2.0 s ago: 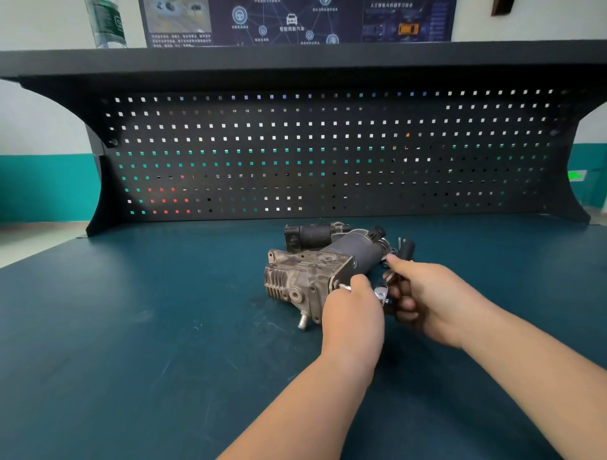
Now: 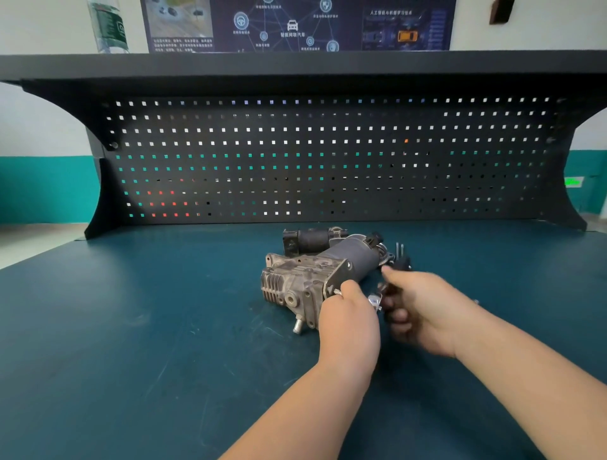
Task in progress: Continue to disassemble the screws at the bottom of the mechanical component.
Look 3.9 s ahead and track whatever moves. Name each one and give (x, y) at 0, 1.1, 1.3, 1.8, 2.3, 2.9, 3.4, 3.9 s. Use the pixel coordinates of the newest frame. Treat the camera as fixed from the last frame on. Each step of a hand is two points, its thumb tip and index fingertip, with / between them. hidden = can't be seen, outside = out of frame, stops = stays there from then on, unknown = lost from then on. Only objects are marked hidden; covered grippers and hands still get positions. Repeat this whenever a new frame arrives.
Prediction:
ratchet wrench with black handle: (387, 285) (390, 245) (389, 283) (394, 248) (389, 245) (395, 255) (399, 258) (401, 248)
left hand: (346, 284)/(355, 300) (337, 291)/(360, 299) (340, 287)/(367, 305) (339, 285)/(368, 301) (338, 287)/(360, 295) (348, 283)/(369, 304) (362, 286)/(381, 313) (349, 301)/(366, 303)
right hand: (379, 266)/(382, 288) (375, 235)/(372, 259) (378, 266)/(383, 289) (383, 234)/(378, 262) (377, 238)/(371, 261) (388, 241)/(376, 268) (390, 244)/(381, 272) (395, 234)/(384, 260)

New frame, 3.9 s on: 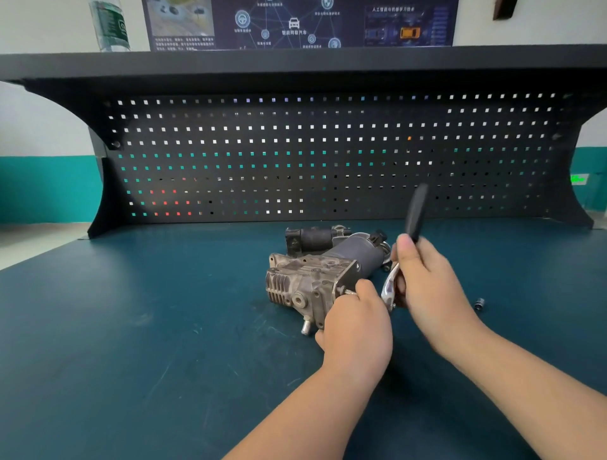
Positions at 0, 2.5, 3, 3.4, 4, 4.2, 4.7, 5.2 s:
metal compressor with grey cylindrical motor: (323, 271) (325, 271) (327, 270) (326, 270) (322, 267) (321, 268) (317, 259) (303, 264)
ratchet wrench with black handle: (406, 247) (434, 229) (421, 301) (425, 295) stops
square metal cover plate: (345, 280) (346, 275) (348, 273) (346, 276) (341, 281) (338, 285) (313, 275) (300, 279)
small metal screw: (341, 289) hidden hidden hidden hidden hidden hidden (423, 257)
left hand: (353, 300)/(371, 302) (340, 286)/(363, 296) (336, 278)/(360, 285) (330, 262)/(354, 276) (357, 253)/(388, 301) (340, 259)/(381, 297) (281, 260)/(334, 297) (271, 262)/(316, 302)
right hand: (399, 232)/(389, 258) (415, 233)/(416, 245) (429, 306)/(416, 301) (344, 277)/(344, 289) (345, 283)/(365, 295) (411, 250)/(420, 254) (420, 251)/(436, 252) (314, 243)/(309, 263)

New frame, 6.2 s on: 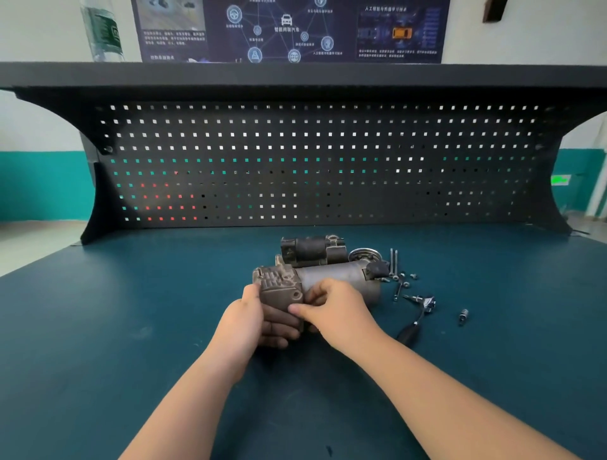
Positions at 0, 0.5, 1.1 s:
square metal cover plate: (284, 303) (365, 236) (420, 268)
left hand: (254, 285)/(298, 322) (286, 263)/(321, 316) (294, 275)/(318, 313)
right hand: (285, 309)/(304, 302) (384, 239)/(388, 241) (425, 260)/(445, 264)

